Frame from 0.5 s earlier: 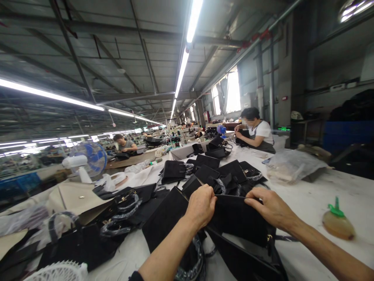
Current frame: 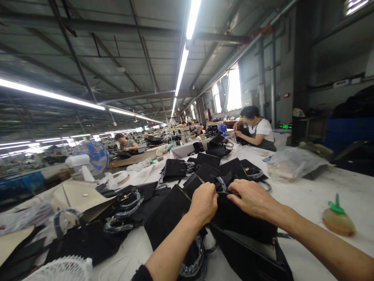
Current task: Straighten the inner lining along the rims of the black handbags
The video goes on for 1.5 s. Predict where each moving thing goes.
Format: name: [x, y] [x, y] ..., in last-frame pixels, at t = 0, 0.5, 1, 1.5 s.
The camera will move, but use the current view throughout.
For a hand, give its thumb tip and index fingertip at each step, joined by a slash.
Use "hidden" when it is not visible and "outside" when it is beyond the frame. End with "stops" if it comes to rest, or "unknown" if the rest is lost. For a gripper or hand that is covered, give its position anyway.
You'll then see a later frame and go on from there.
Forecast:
black handbag: [247, 238] [253, 244] [259, 241] [262, 244]
left hand: [216, 195]/[214, 197] [229, 203]/[222, 199] [214, 210]/[221, 204] [222, 201]/[221, 200]
right hand: [232, 195]/[234, 197] [236, 200]/[241, 206] [243, 195]/[252, 205] [235, 196]/[229, 195]

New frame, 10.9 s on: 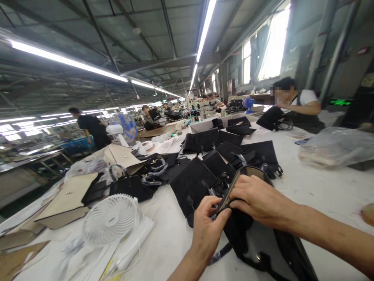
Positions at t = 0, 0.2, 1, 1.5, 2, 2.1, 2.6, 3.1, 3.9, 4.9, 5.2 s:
black handbag: [262, 233] [266, 233] [261, 230] [260, 228] [261, 223] [264, 224] [262, 224] [262, 225] [272, 220] [262, 220] [261, 214]
left hand: [228, 210]/[227, 203] [227, 209]/[227, 204] [226, 206]/[227, 205] [229, 201]/[228, 201] [228, 198]/[229, 200] [229, 198]/[230, 200] [228, 197]/[229, 199] [230, 199]/[230, 200] [239, 187]/[241, 191] [239, 187]/[239, 189] [247, 174]/[245, 179]
right hand: [233, 201]/[233, 203] [229, 198]/[235, 205] [229, 196]/[235, 205] [227, 193]/[233, 201] [248, 181]/[251, 187] [247, 179]/[248, 184] [242, 178]/[244, 182] [242, 178]/[243, 179] [257, 175]/[257, 178] [248, 168]/[247, 170] [249, 167]/[247, 169]

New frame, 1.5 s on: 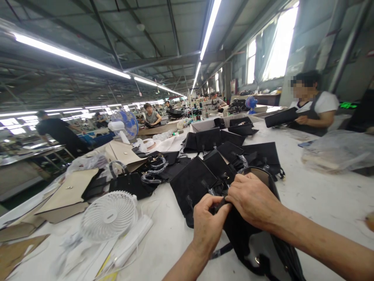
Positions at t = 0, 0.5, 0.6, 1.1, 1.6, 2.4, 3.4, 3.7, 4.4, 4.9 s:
black handbag: [260, 233] [261, 227] [265, 228] [262, 228] [262, 229] [272, 224] [262, 224] [261, 218] [275, 228] [279, 227]
left hand: [228, 203]/[228, 203] [228, 200]/[229, 202] [229, 200]/[230, 202] [228, 199]/[229, 201] [230, 201]/[230, 202] [239, 189]/[241, 193] [239, 189]/[239, 191] [248, 175]/[246, 181] [248, 184]/[253, 179] [244, 174]/[244, 179]
right hand: [227, 195]/[233, 203] [249, 183]/[251, 190] [247, 181]/[248, 187] [242, 180]/[244, 184] [242, 179]/[243, 181] [258, 177]/[258, 180] [249, 169]/[248, 172] [250, 169]/[248, 171] [258, 172]/[255, 171] [262, 174]/[259, 170]

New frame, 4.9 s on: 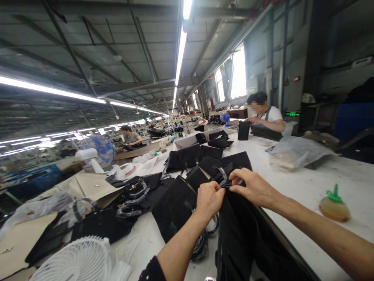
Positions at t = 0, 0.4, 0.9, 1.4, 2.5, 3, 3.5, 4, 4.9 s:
black handbag: [254, 236] [244, 220] [251, 220] [247, 213] stops
left hand: [221, 188]/[221, 193] [209, 186]/[208, 181] [239, 191]/[237, 189] [234, 180]/[233, 180] [233, 176]/[229, 178] [233, 175]/[229, 178] [232, 179]/[227, 178] [225, 177]/[223, 181] [228, 184]/[220, 177]
right hand: [234, 185]/[231, 182] [270, 227]/[270, 197] [276, 204]/[274, 196] [269, 192]/[268, 187] [263, 182]/[261, 182] [252, 178]/[252, 179] [240, 175]/[240, 176] [241, 175]/[240, 176] [232, 178]/[231, 180]

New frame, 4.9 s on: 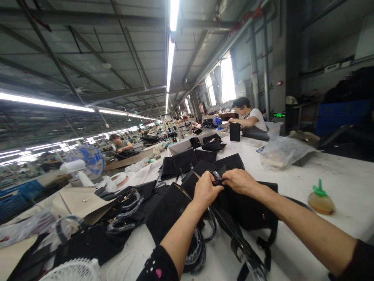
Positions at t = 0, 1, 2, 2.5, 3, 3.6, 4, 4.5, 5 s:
black handbag: [243, 215] [252, 217] [251, 219] [253, 217] stops
left hand: [222, 188]/[214, 181] [219, 186]/[217, 187] [217, 188]/[218, 185] [219, 182]/[218, 184] [218, 182]/[218, 184] [218, 183]/[219, 184] [218, 184]/[219, 185] [218, 183]/[218, 183] [220, 189]/[220, 187]
right hand: [226, 181]/[225, 183] [235, 179]/[239, 183] [223, 179]/[225, 181] [224, 176]/[227, 176] [228, 178]/[226, 176] [227, 177]/[223, 175] [224, 179]/[224, 181] stops

